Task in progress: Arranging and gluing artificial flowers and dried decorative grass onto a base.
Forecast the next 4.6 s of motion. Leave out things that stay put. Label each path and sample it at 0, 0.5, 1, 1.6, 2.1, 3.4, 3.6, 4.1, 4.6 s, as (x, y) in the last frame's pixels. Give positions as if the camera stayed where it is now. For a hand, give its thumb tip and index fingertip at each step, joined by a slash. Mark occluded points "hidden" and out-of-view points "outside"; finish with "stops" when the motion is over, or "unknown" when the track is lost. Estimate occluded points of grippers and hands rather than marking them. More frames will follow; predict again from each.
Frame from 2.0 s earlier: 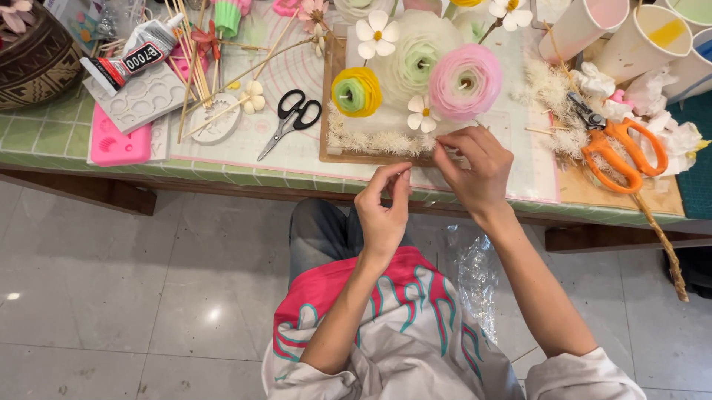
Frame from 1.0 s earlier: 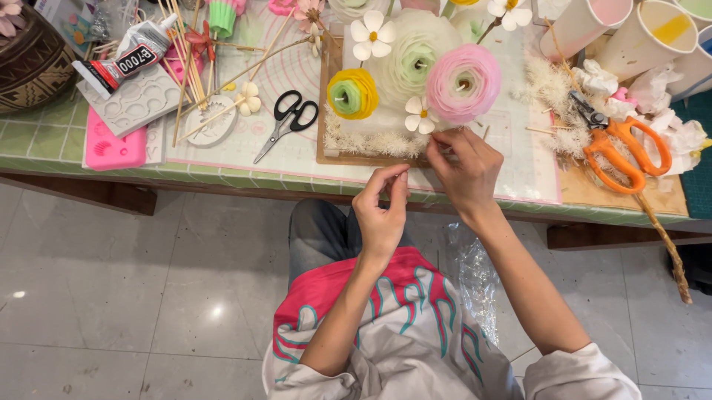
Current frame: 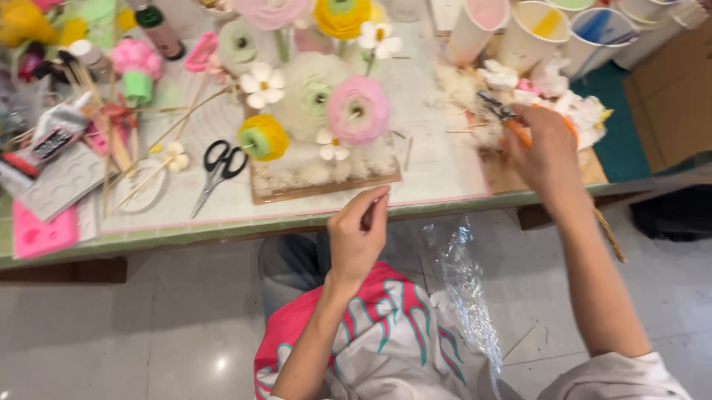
orange-handled shears: (517, 122) (528, 121) (554, 162) (549, 162) (536, 169) (562, 151) (544, 186) (515, 191) (519, 186)
cream dried grass branch: (476, 114) (496, 123) (501, 126) (480, 128) (476, 129) (496, 101) stops
small cream grass sprig: hidden hidden hidden hidden hidden (455, 126) (453, 138) (436, 158) (430, 158)
left hand: (385, 198)/(383, 188) (493, 153)/(486, 131) (517, 104)/(500, 100) (480, 100)/(467, 96) (478, 99)/(469, 97) (435, 136)/(433, 129) (430, 149)/(425, 143) (428, 162)/(426, 157) (421, 165)/(420, 159)
right hand: (506, 133)/(514, 108) (529, 136)/(532, 102) (523, 175)/(537, 150) (551, 185)/(548, 151) (541, 181)/(532, 156) (529, 156)/(538, 152) (527, 176)/(506, 188) (488, 188)/(485, 204) (495, 174)/(495, 202)

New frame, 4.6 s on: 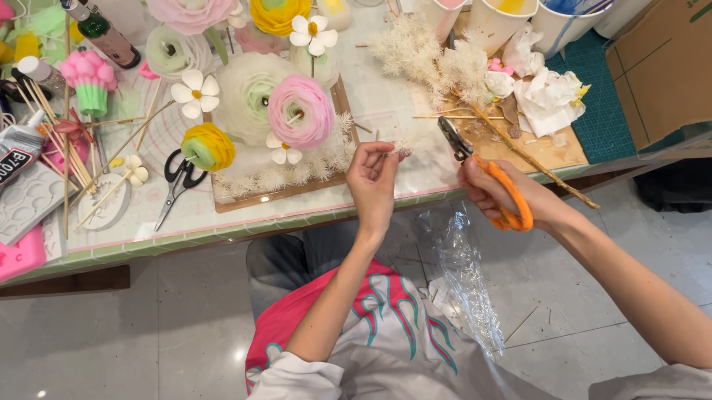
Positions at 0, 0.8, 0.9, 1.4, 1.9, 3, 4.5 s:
orange-handled shears: (486, 176) (480, 182) (480, 183) (466, 194) (515, 143) (523, 129) (523, 129)
small cream grass sprig: (402, 148) (408, 154) (407, 150) (413, 157) hidden hidden hidden
left hand: (393, 156)/(391, 150) (403, 156)/(399, 151) (403, 154)/(399, 151) (410, 158)/(409, 154) (404, 159)/(405, 150) (407, 182)/(415, 163) (408, 186)/(415, 162)
right hand: (466, 162)/(470, 190) (458, 170)/(471, 197) (462, 171)/(464, 201) (445, 189)/(452, 210) (481, 154)/(520, 146) (367, 123)/(367, 115) (354, 126)/(342, 113)

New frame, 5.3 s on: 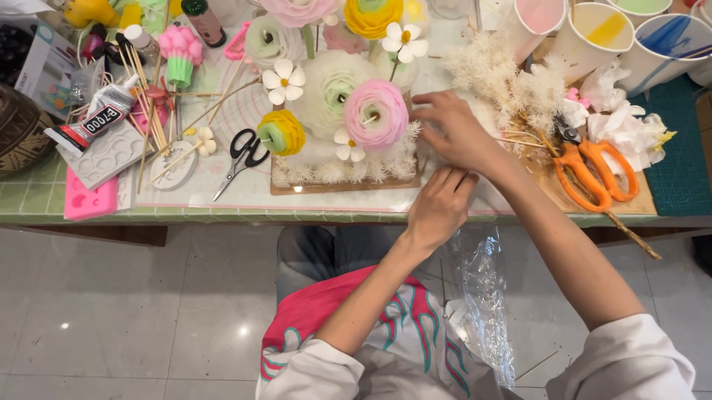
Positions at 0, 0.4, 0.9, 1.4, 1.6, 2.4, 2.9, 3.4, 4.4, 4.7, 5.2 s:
orange-handled shears: (587, 164) (587, 164) (587, 164) (587, 164) (587, 164) (587, 164) (587, 164) (580, 148) (571, 124) (569, 123) (581, 134)
cream dried grass branch: (527, 108) (527, 108) (527, 108) (527, 108) (527, 108) (527, 108) (527, 108) (534, 95) (513, 101) (514, 95) (521, 99)
small cream grass sprig: hidden hidden (469, 180) (447, 167) (441, 164) (402, 80) hidden hidden hidden hidden hidden
left hand: (460, 194)/(473, 174) (465, 191)/(474, 177) (458, 190)/(465, 178) (439, 178)/(443, 167) (438, 174)/(428, 165) (434, 176)/(428, 164) (448, 168)/(446, 156) (543, 56)/(535, 44) (516, 76)/(513, 73) (514, 67)/(513, 64) (508, 77)/(503, 76)
right hand: (421, 136)/(409, 119) (435, 150)/(432, 138) (398, 92)/(400, 88) (435, 122)/(428, 121) (454, 166)/(443, 159) (402, 79)/(398, 70) (528, 138)/(526, 124) (571, 176)/(599, 134) (558, 141)/(578, 106) (558, 142)/(575, 106) (570, 154)/(592, 118)

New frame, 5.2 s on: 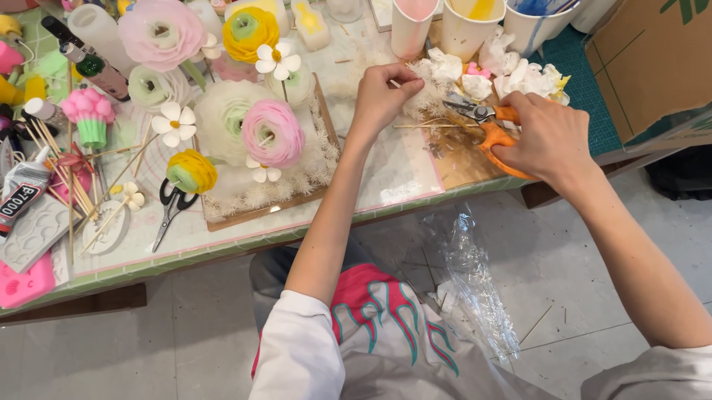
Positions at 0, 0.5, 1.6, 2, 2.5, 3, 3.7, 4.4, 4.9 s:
orange-handled shears: (493, 128) (488, 132) (503, 140) (501, 188) stops
cream dried grass branch: (428, 106) (435, 107) (411, 135) stops
branched cream grass sprig: hidden hidden (455, 95) (441, 125) (386, 227) (285, 272) (273, 284) (245, 270) (224, 256)
fluffy cream grass piece: hidden hidden hidden hidden hidden (198, 230) (207, 215) (216, 200) (216, 200)
left hand: (420, 82)/(417, 82) (441, 91)/(439, 88) (451, 85)/(452, 83) (425, 120)/(432, 112) (371, 234)/(370, 230) (189, 230)/(189, 230) (232, 179)/(230, 169) (195, 205)/(193, 189) (183, 249)/(182, 240)
right hand: (493, 146)/(506, 108) (493, 148)/(496, 112) (500, 154)/(509, 121) (462, 151)/(466, 107) (406, 218)/(397, 207) (293, 258)/(284, 258) (281, 272)/(274, 274) (255, 268)/(243, 259) (229, 254)/(221, 245)

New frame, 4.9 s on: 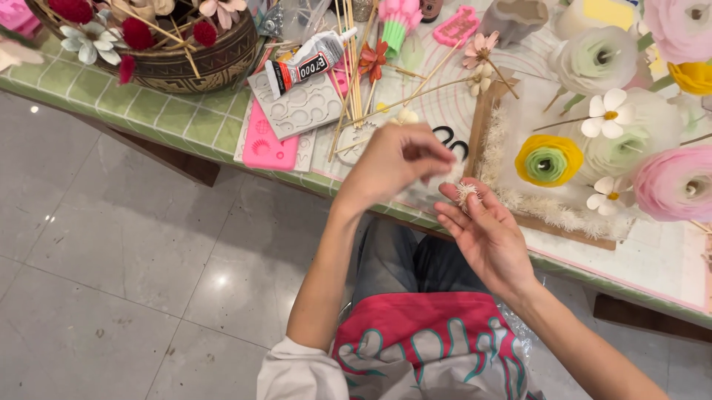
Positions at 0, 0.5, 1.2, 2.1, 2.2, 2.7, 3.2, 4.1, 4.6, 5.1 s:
branched cream grass sprig: (465, 194) (467, 251) (555, 254) hidden hidden hidden hidden hidden hidden hidden
long-stemmed cream dried flower: (423, 92) (423, 92) hidden hidden (442, 66) (441, 73) (440, 80) stops
left hand: (447, 167)/(451, 158) (496, 90)/(499, 85) (492, 94)/(499, 83) (438, 87)/(444, 76) (479, 78)/(485, 69) (505, 78)/(508, 79) (587, 36)/(586, 19) (512, 40)/(524, 32) outside outside
right hand: (478, 197)/(463, 182) (476, 256)/(476, 251) (567, 260)/(567, 251) outside outside (708, 18)/(699, 11) (588, 48)/(583, 48) unknown

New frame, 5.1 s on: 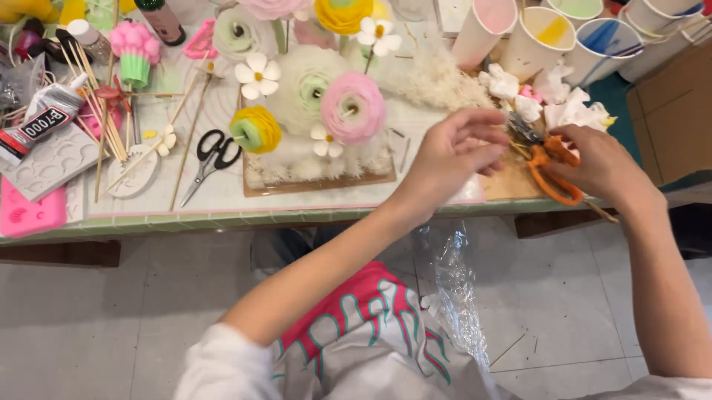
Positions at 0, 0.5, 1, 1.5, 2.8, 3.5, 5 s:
orange-handled shears: (547, 159) (545, 154) (516, 121) (485, 107) (491, 122) (502, 119) (507, 123)
cream dried grass branch: (462, 94) (469, 99) (474, 114) (462, 114) (455, 104) (458, 107) (466, 105)
left hand: (491, 143)/(494, 113) (437, 70)/(418, 68) (457, 47)/(439, 57) (471, 59)/(451, 56) (429, 79)/(413, 58) (434, 82)/(429, 53) (447, 92)/(441, 72)
right hand: (546, 167)/(557, 135) (552, 174)/(563, 137) (518, 144)/(537, 102) (498, 125)/(509, 90) (509, 142)/(517, 106) (515, 136)/(529, 107) (531, 139)/(540, 113)

